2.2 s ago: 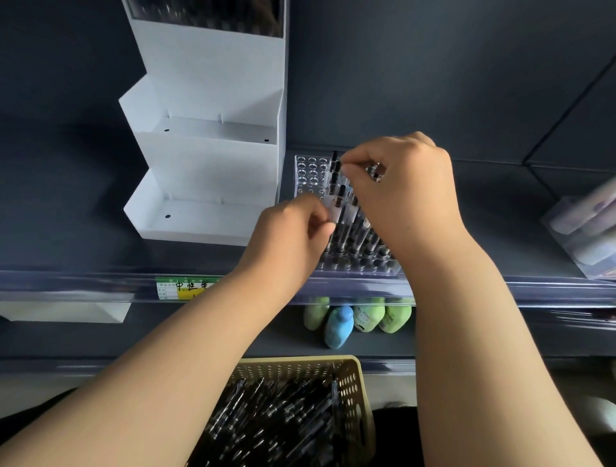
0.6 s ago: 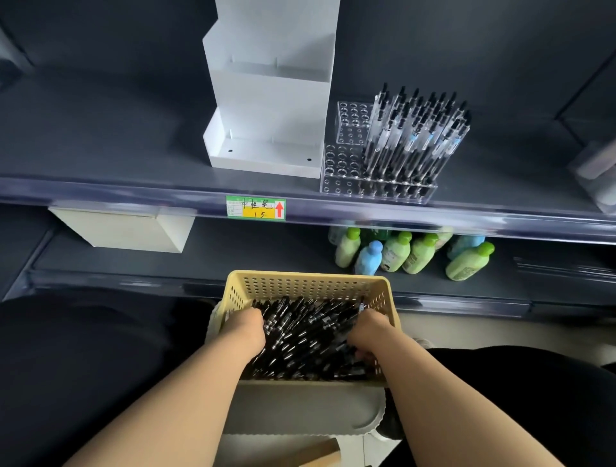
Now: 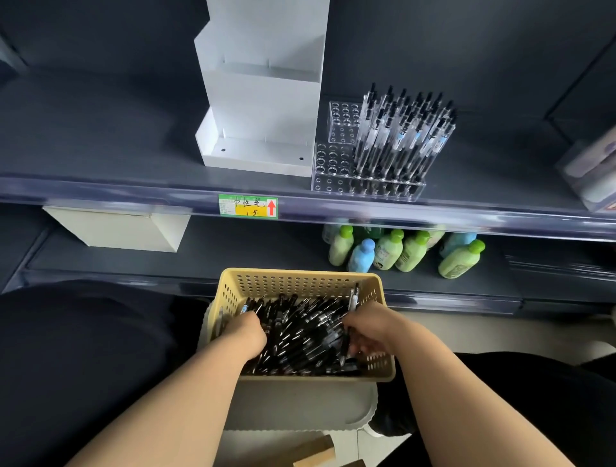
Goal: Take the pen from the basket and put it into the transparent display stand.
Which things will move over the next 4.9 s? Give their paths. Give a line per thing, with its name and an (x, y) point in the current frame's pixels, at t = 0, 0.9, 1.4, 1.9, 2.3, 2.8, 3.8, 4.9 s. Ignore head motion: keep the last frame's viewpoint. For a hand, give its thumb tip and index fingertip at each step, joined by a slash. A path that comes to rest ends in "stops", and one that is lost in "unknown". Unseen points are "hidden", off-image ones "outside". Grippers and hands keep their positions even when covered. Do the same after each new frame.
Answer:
clear gel pen with black top: (346, 323) (340, 324) (328, 286) (381, 93) (368, 74) (350, 109) (353, 117) (354, 110)
clear gel pen with black top: (243, 313) (262, 287) (276, 270) (309, 99) (320, 71) (318, 79) (328, 94) (340, 101)
left hand: (249, 330)/(250, 319) (249, 314)/(237, 314) (275, 256)/(274, 263) (313, 87)/(308, 73) (319, 67)/(321, 52) (318, 71)/(319, 61) (330, 87)/(329, 77) (342, 96)/(340, 81)
right hand: (346, 323)/(348, 332) (337, 320)/(339, 325) (331, 265)/(330, 280) (418, 56)/(417, 58) (382, 28)/(382, 27) (355, 64)/(359, 59) (372, 73)/(361, 81) (361, 72)/(353, 73)

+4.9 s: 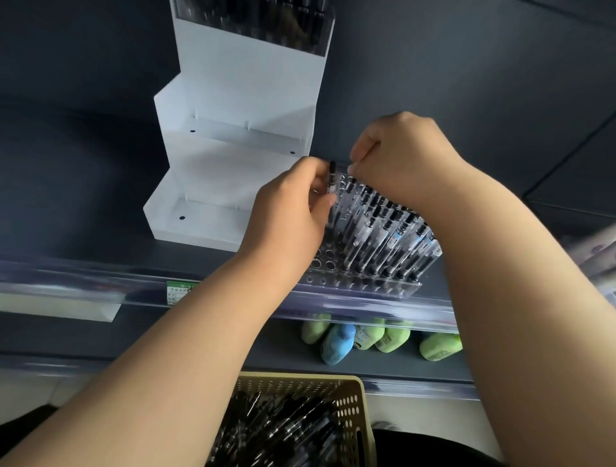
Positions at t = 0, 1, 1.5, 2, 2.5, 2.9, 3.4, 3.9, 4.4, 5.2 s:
clear gel pen with black top: (345, 199) (360, 211) (360, 211) hidden hidden hidden hidden hidden hidden hidden
clear gel pen with black top: (331, 199) (345, 208) (345, 208) (345, 208) (345, 208) (345, 208) (345, 208) (345, 208) (345, 208) hidden
clear gel pen with black top: hidden hidden hidden hidden hidden hidden hidden (309, 410) (396, 218) (353, 207)
clear gel pen with black top: hidden hidden hidden hidden hidden hidden (301, 427) (290, 414) (310, 247) (321, 206)
left hand: (333, 188)/(331, 170) (329, 212)/(331, 200) (305, 228)/(324, 207) (243, 360)/(256, 355) outside/(279, 463) (277, 459)/(286, 427) (270, 460)/(278, 423) (294, 420)/(287, 406) (324, 244)/(317, 229) (333, 200)/(331, 195)
right hand: (356, 163)/(346, 162) (414, 172)/(368, 173) (425, 231)/(380, 214) (364, 410)/(340, 392) (320, 466)/(320, 457) (314, 450)/(307, 454) (304, 445)/(300, 462) (301, 422)/(304, 419) (421, 181)/(424, 206) (366, 174)/(362, 161)

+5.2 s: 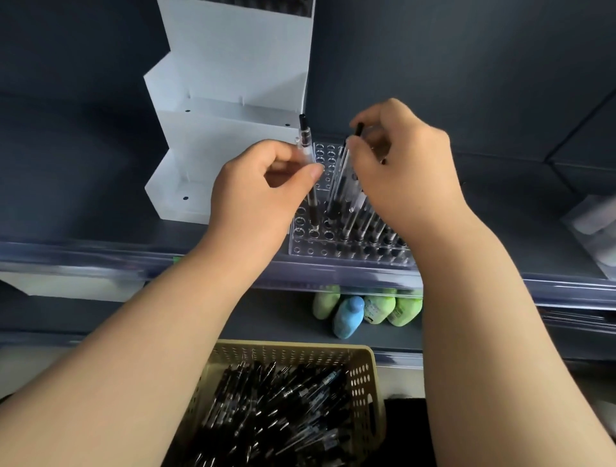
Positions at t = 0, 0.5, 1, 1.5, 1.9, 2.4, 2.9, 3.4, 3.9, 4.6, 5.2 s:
clear gel pen with black top: (345, 171) (335, 193) (338, 187) (341, 178) (341, 178) (341, 178) hidden hidden hidden hidden hidden
clear gel pen with black top: (310, 171) (320, 185) (326, 186) (334, 207) (341, 200) stops
clear gel pen with black top: hidden hidden hidden hidden hidden hidden hidden hidden hidden (280, 393) (272, 371)
left hand: (319, 162)/(316, 156) (332, 178)/(327, 172) (332, 177)/(331, 169) (342, 197)/(333, 182) (346, 211)/(331, 200) (295, 262)/(297, 243) (227, 346)/(233, 336) (272, 398)/(283, 393) (284, 440)/(294, 420) (287, 395)/(277, 405) (276, 356)/(274, 345)
right hand: (353, 134)/(350, 121) (346, 149)/(332, 140) (355, 147)/(337, 141) (362, 140)/(346, 129) (370, 149)/(353, 138) (397, 210)/(390, 195) (319, 361)/(311, 354) (322, 400)/(323, 389) (326, 433)/(328, 414) (344, 400)/(328, 367) (316, 384)/(319, 372)

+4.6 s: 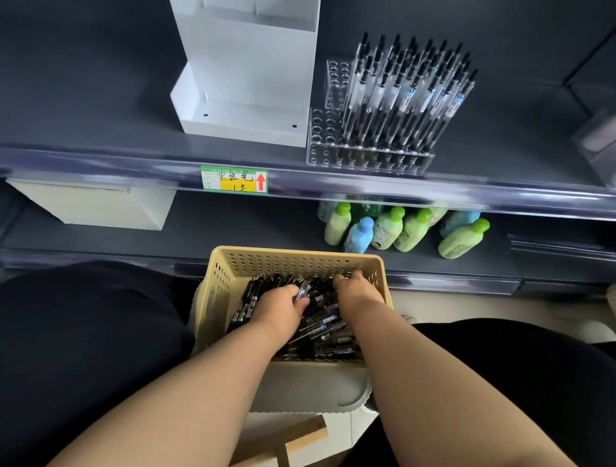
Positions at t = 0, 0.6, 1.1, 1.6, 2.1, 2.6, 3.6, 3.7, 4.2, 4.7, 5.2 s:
clear gel pen with black top: hidden (332, 283) (365, 96) (369, 17) (357, 45) (347, 74) (344, 83) (345, 82) (341, 82) (339, 72) (340, 65)
clear gel pen with black top: (299, 294) (293, 268) (305, 124) (310, 53) (308, 54) (312, 66) (318, 64) (317, 61) (314, 60) (316, 59) (327, 53)
left hand: (305, 294)/(296, 303) (296, 254)/(294, 248) (314, 97)/(316, 74) (312, 25)/outside (312, 28)/(306, 0) (312, 34)/(306, 11) (316, 34)/(310, 9) (314, 31)/(308, 6) (309, 28)/(301, 3) (311, 30)/(305, 6) (322, 27)/outside
right hand: (354, 301)/(340, 278) (331, 279)/(333, 273) (363, 82)/(363, 79) outside outside/(365, 3) (355, 23)/(346, 12) (364, 42)/(358, 32) (369, 50)/(369, 40) (362, 47)/(360, 43) (366, 22)/(353, 28) (359, 19)/(346, 26)

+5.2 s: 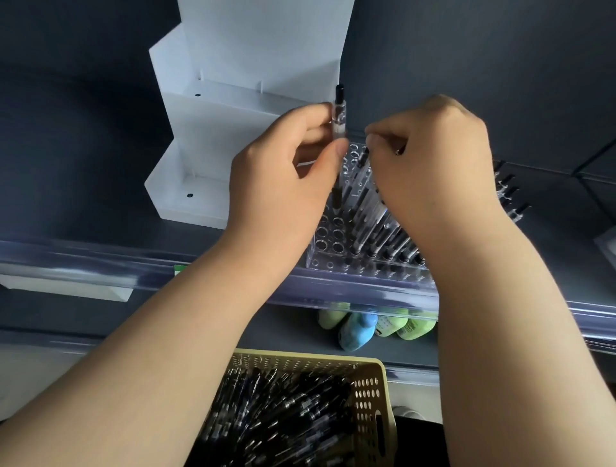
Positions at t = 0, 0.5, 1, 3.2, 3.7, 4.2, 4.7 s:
clear gel pen with black top: (357, 171) (374, 178) (374, 178) hidden hidden hidden hidden
clear gel pen with black top: (339, 146) (356, 172) (354, 173) (354, 167) stops
clear gel pen with black top: hidden hidden hidden hidden (304, 433) (304, 429) (321, 406)
clear gel pen with black top: hidden hidden hidden (296, 408) (293, 395) (290, 411) (299, 377)
left hand: (342, 140)/(334, 106) (359, 170)/(360, 144) (355, 183)/(350, 173) (265, 436)/(281, 415) (263, 432)/(280, 391) (303, 448)/(296, 407) (306, 394)/(297, 341)
right hand: (386, 130)/(367, 130) (402, 130)/(379, 137) (402, 133)/(380, 136) (320, 423)/(317, 441) (315, 412)/(310, 429) (300, 416)/(305, 415) (331, 361)/(337, 349)

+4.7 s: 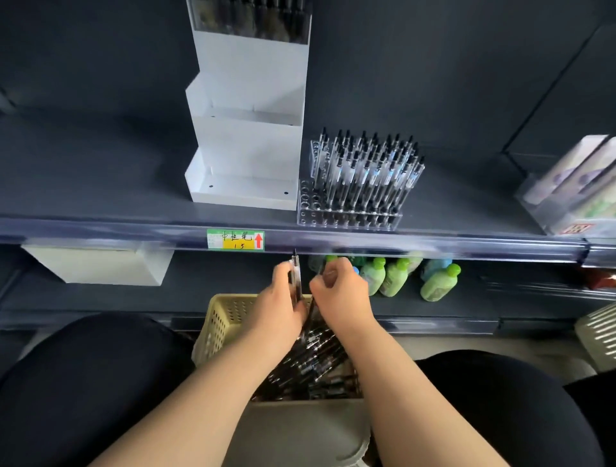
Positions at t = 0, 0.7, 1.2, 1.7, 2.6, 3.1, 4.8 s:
clear gel pen with black top: (314, 306) (345, 129) (324, 149) (323, 164) (327, 160) (326, 158) hidden
clear gel pen with black top: (297, 286) (295, 173) (294, 164) (310, 168) (324, 188) (325, 188) (321, 177)
left hand: (303, 296)/(293, 264) (300, 153)/(289, 134) (285, 130)/(287, 125) (304, 138)/(303, 127) (324, 165)/(323, 150) (325, 166)/(322, 156) (268, 355)/(277, 353)
right hand: (317, 275)/(322, 269) (363, 99)/(368, 94) (325, 123)/(328, 118) (335, 134)/(325, 135) (336, 133)/(328, 135) (335, 134)/(325, 134) (337, 374)/(332, 370)

